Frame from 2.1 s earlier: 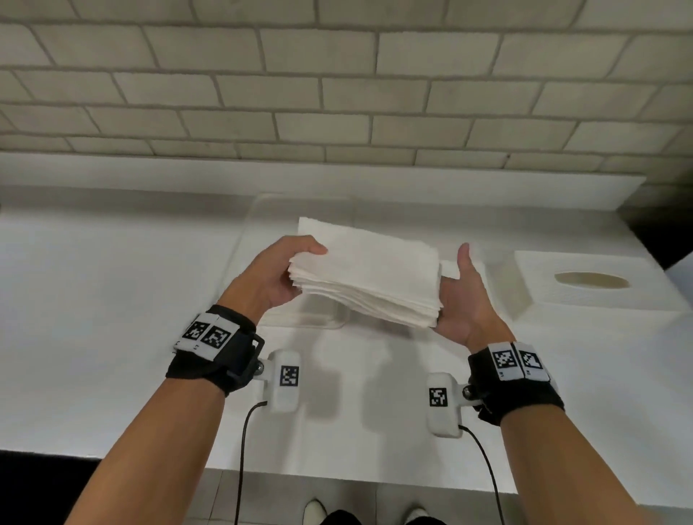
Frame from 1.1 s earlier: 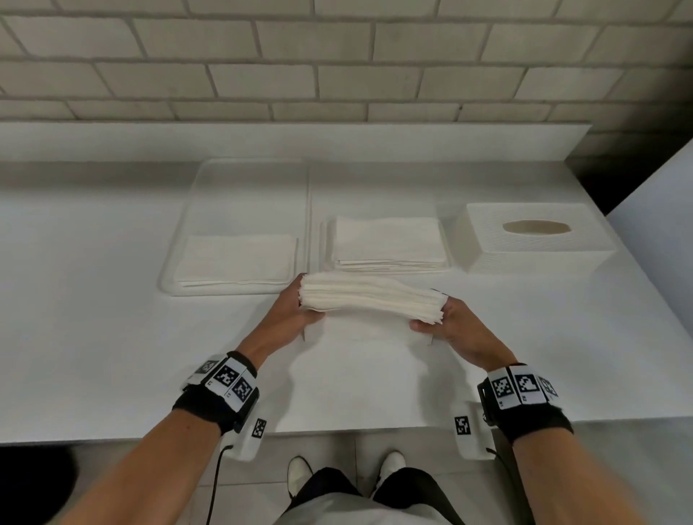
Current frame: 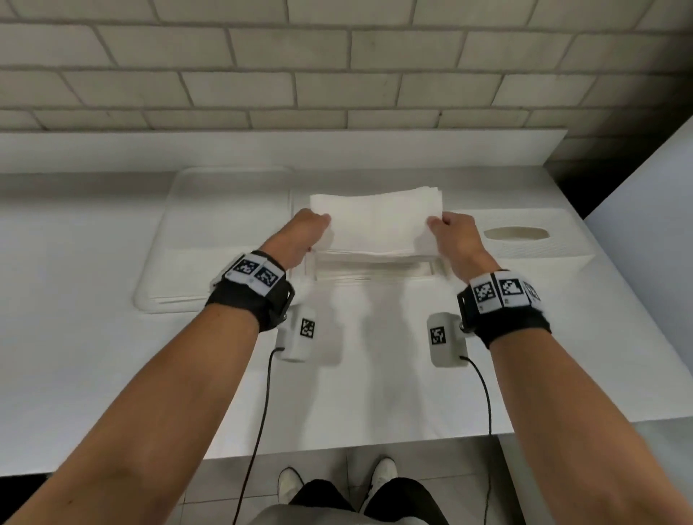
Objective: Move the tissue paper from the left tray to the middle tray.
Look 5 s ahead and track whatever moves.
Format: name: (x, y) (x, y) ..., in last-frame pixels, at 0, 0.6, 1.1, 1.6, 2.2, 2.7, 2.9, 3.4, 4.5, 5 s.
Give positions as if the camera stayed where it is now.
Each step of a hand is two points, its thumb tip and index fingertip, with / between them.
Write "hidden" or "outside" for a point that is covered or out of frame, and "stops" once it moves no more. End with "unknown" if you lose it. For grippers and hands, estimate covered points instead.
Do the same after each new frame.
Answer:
stack of white tissue paper: (377, 223) (372, 236) (369, 237) (369, 237) (369, 237) (369, 237) (369, 237) (369, 237) (369, 237) hidden
stack of white tissue paper: (206, 273) (206, 273) (206, 273) (200, 269) (188, 219) (256, 259) (323, 301) (366, 322) (361, 305) (381, 219)
left hand: (327, 213)/(320, 224) (324, 237)/(312, 243) (247, 218)/(243, 223) (177, 267)/(158, 273) (191, 212)/(197, 210) (231, 244)/(230, 236) (294, 299)/(298, 295) (330, 320)/(330, 305) (310, 307)/(310, 287) (337, 228)/(332, 222)
right hand: (431, 218)/(429, 232) (423, 233)/(420, 239) (358, 198)/(351, 208) (275, 253)/(270, 262) (280, 216)/(269, 242) (311, 246)/(306, 250) (363, 296)/(359, 290) (399, 319)/(393, 308) (404, 312)/(402, 293) (424, 216)/(424, 214)

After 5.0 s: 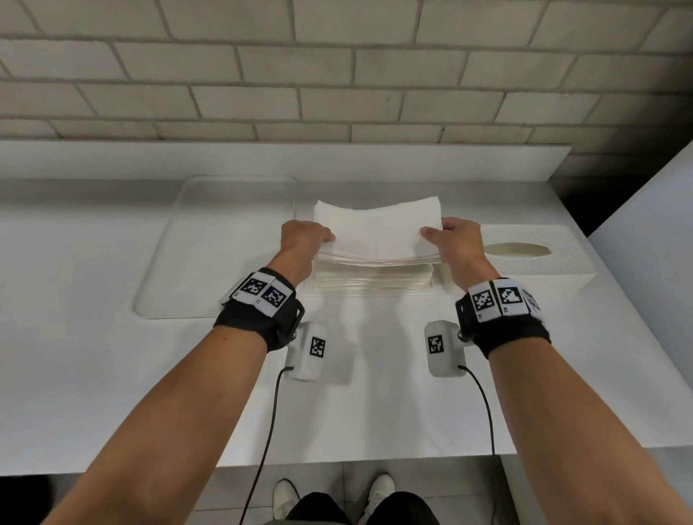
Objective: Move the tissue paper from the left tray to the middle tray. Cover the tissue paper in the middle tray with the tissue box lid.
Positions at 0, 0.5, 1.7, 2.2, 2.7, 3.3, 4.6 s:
stack of white tissue paper: (378, 233) (369, 247) (367, 246) (367, 246) hidden hidden hidden
white tissue box lid with oval slot: (524, 258) (524, 258) (497, 261) (502, 219) (369, 230) (370, 252) (371, 290)
left hand: (335, 240)/(330, 234) (330, 254)/(318, 255) (477, 253)/(455, 256) (466, 200)/(447, 198) (310, 223)/(316, 220) (314, 245)/(318, 241) (308, 289)/(309, 281)
right hand: (422, 231)/(422, 228) (425, 247)/(414, 258) (585, 253)/(596, 258) (600, 215)/(598, 221) (441, 222)/(432, 229) (433, 249)/(426, 252) (444, 295)/(435, 287)

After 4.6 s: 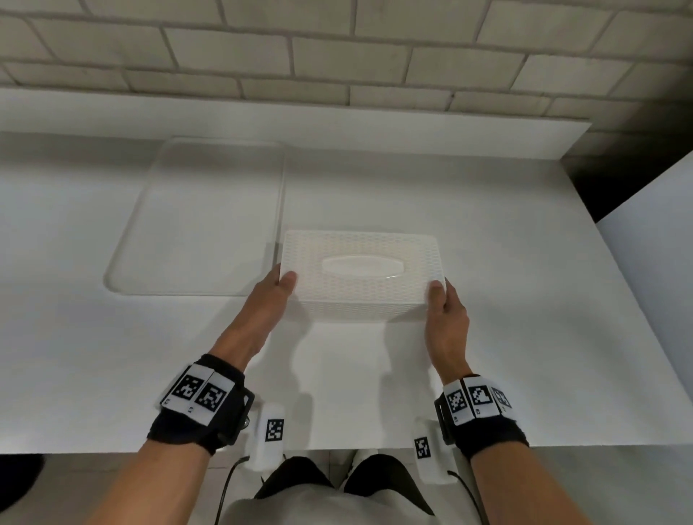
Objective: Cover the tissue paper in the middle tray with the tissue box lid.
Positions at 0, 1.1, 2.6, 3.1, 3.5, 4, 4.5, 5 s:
left hand: (293, 273)/(296, 262) (291, 262)/(288, 257) (358, 266)/(354, 256) (331, 257)/(346, 259) (357, 267)/(346, 255) (358, 258)/(347, 252) (360, 262)/(347, 247) (352, 249)/(349, 246)
right hand: (440, 284)/(431, 274) (438, 278)/(436, 269) (380, 253)/(369, 251) (357, 266)/(354, 255) (363, 251)/(359, 260) (364, 246)/(363, 255) (372, 244)/(368, 252) (368, 248)/(366, 248)

